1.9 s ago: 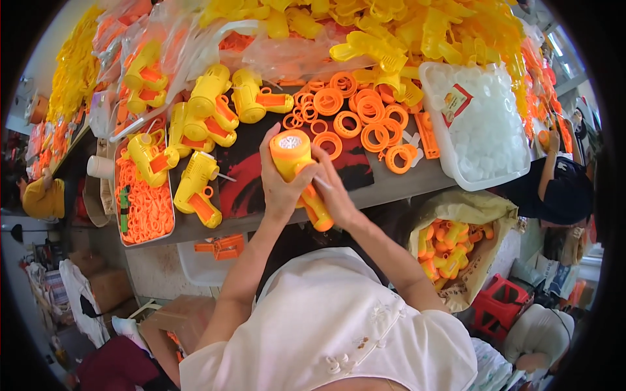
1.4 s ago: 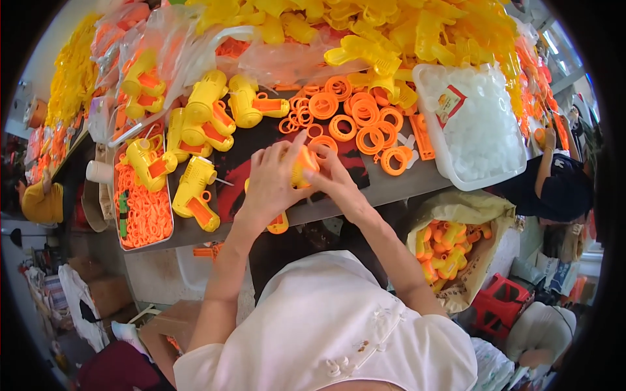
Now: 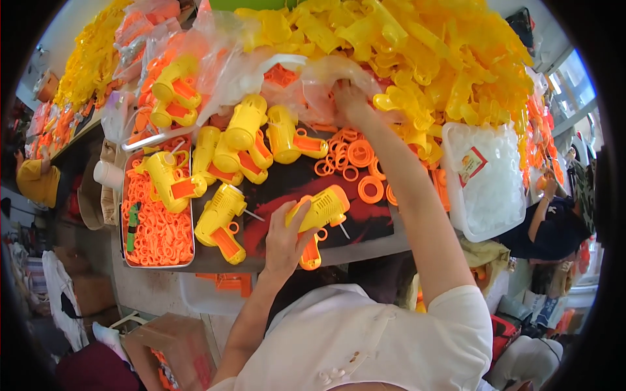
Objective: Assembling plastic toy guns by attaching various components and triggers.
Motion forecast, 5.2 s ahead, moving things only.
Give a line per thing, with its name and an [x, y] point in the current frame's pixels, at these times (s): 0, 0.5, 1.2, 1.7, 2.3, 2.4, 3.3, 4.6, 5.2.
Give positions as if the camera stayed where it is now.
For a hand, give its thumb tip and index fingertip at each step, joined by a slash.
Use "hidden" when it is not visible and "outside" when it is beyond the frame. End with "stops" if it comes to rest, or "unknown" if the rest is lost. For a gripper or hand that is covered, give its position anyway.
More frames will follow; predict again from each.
yellow and orange toy gun: [316, 217] [316, 215] [330, 222] [330, 222] [328, 222] [328, 225] [334, 217] [335, 225] [336, 229]
small shiny oval label: hidden hidden hidden hidden hidden hidden hidden [385, 189] [347, 169]
left hand: [315, 228]/[307, 200] [315, 227]/[308, 200] [289, 205]/[286, 194] [288, 186]/[285, 178] [307, 221]/[304, 203] [311, 232]/[309, 208] [307, 210]/[305, 202] [309, 217]/[307, 206] [336, 175]/[331, 173]
right hand: [335, 105]/[334, 81] [332, 96]/[330, 82] [326, 159]/[320, 144] [334, 180]/[330, 173] [334, 220]/[328, 209] [337, 217]/[335, 208] [432, 222]/[432, 214] [390, 194]/[388, 188] [353, 179]/[353, 178]

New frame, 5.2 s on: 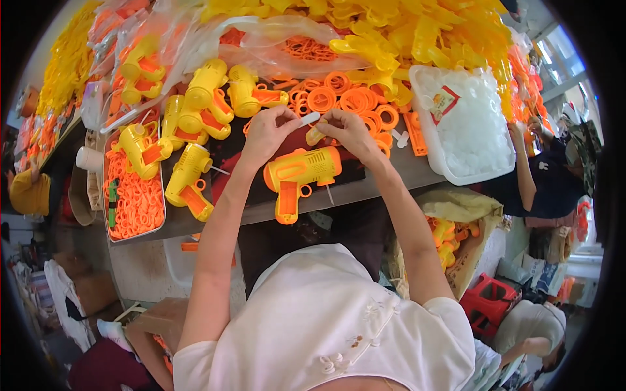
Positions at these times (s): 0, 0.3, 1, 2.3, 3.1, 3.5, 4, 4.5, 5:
yellow and orange toy gun: [299, 174] [299, 174] [299, 174] [297, 176] [297, 176] [298, 175] [297, 175] [298, 174] [276, 179]
small shiny oval label: [310, 118] [296, 129] [307, 134] [293, 170] [295, 169] [294, 171] [294, 172] [293, 173] [289, 169]
left hand: [299, 124]/[295, 123] [278, 139]/[279, 131] [300, 131]/[292, 113] [287, 178]/[284, 165] [289, 180]/[287, 166] [288, 185]/[292, 172] [288, 184]/[295, 171] [287, 187]/[296, 172] [245, 187]/[247, 151]
right hand: [317, 127]/[318, 127] [309, 119]/[313, 127] [311, 148]/[312, 147] [311, 162]/[321, 159] [315, 164]/[309, 152] [310, 163]/[308, 149] [306, 162]/[306, 149] [303, 170]/[302, 149] [292, 196]/[283, 158]

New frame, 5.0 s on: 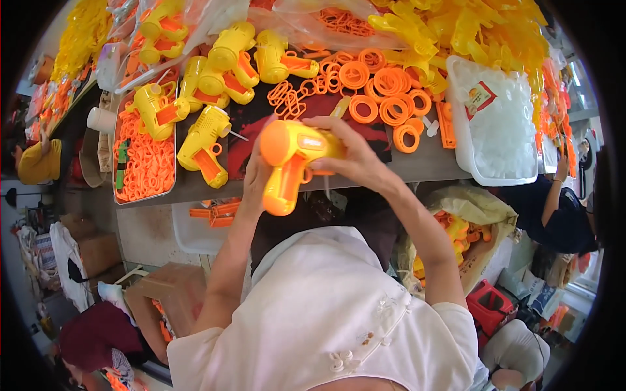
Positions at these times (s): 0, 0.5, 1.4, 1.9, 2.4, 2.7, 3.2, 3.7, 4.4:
yellow and orange toy gun: [296, 152] [272, 155] [302, 147] [288, 140] [293, 138] [298, 137] [314, 137] stops
small shiny oval label: hidden hidden hidden [338, 112] [334, 117] [336, 107] [345, 115] [315, 128] [314, 128]
left hand: [263, 157]/[268, 119] [284, 163]/[263, 122] [297, 143]/[289, 119] [281, 140]/[274, 121] [289, 138]/[282, 117] [295, 136]/[288, 114] [303, 138]/[301, 124] stops
right hand: [311, 172]/[306, 131] [295, 108]/[306, 99] [305, 133]/[310, 130] [357, 106]/[361, 100] [342, 113]/[345, 103] [349, 108]/[352, 104] [357, 122]/[364, 124] [332, 126]/[336, 124] [329, 126]/[340, 126]

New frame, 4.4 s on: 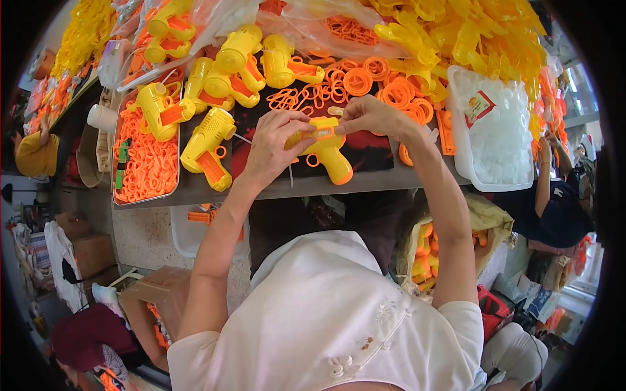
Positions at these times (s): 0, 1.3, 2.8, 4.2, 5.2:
yellow and orange toy gun: [207, 146] [207, 146] [218, 164] [327, 132] [340, 169]
orange nozzle ring: [407, 153] [407, 153] [409, 150] [357, 122] [360, 172]
left hand: [313, 143]/[309, 130] [302, 145]/[307, 132] [218, 158]/[208, 137] [340, 157]/[337, 109] [335, 187]/[357, 153]
right hand: [336, 132]/[346, 131] [315, 147]/[318, 126] [406, 163]/[412, 154] [356, 134]/[350, 103] [349, 128]/[332, 133]

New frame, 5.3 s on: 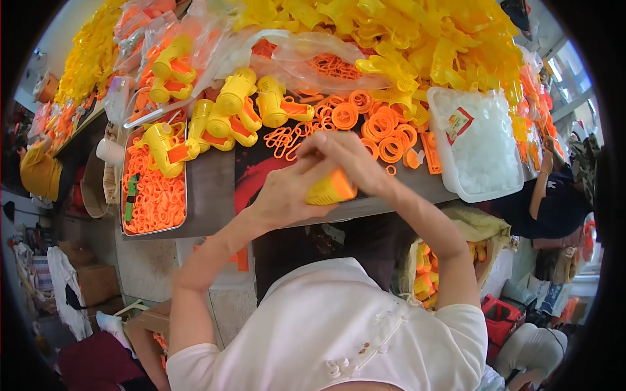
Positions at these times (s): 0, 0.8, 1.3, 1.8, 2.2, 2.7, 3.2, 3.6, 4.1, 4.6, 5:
yellow and orange toy gun: [328, 188] [268, 195] [298, 147] [298, 154] [285, 162] [288, 180] [290, 177] [328, 181] [331, 190] [329, 192] [327, 183]
orange nozzle ring: [343, 184] [247, 160] [274, 130] [274, 138] [254, 144] hidden hidden hidden hidden hidden hidden
orange dome cap: hidden hidden hidden hidden hidden hidden hidden [350, 161] [342, 184] [335, 189] [331, 178]
left hand: [327, 210]/[339, 167] [232, 179]/[269, 160] [285, 149]/[267, 127] [316, 166]/[271, 136] [296, 174]/[257, 142] [296, 195]/[277, 163] [298, 198]/[273, 160] [333, 201]/[318, 164] [339, 203]/[335, 165] [333, 208]/[333, 170] [331, 199]/[326, 162]
right hand: [321, 139]/[313, 148] [319, 94]/[314, 86] [330, 170]/[340, 173] [320, 183]/[333, 175] [301, 195]/[306, 154] [385, 130]/[389, 121] [401, 113]/[405, 109] [367, 144]/[355, 149] [347, 175]/[342, 159] [333, 210]/[337, 164] [330, 200]/[333, 156]

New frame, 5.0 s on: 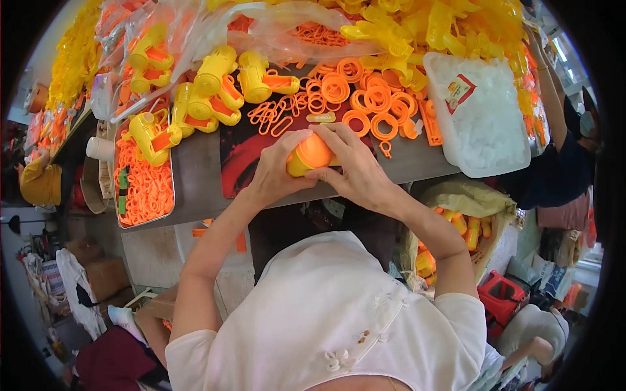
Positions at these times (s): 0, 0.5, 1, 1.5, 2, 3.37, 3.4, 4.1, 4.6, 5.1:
yellow and orange toy gun: [309, 156] [311, 153] [306, 157] [293, 154] [288, 160] [315, 168] [311, 168] [285, 146] [305, 157] [296, 165]
orange dome cap: [315, 151] [339, 124] [307, 151] [283, 150] [285, 153] [316, 161] [310, 161] [275, 133] [295, 147] [287, 148]
small orange end cap: hidden hidden hidden hidden hidden hidden hidden [351, 97] [355, 133] hidden
left hand: [318, 173]/[308, 134] [316, 172]/[298, 119] [311, 176]/[304, 136] [299, 176]/[278, 136] [298, 176]/[278, 136] [319, 184]/[319, 150] [315, 184]/[313, 149] [293, 157]/[261, 120] [312, 174]/[284, 133] [301, 173]/[274, 133]
right hand: [315, 175]/[315, 127] [339, 141]/[334, 108] [311, 181]/[307, 125] [331, 163]/[327, 135] [302, 176]/[296, 119] [357, 92]/[359, 90] [359, 87]/[362, 85] [366, 97]/[357, 95] [348, 109]/[336, 118] [344, 122]/[320, 121]

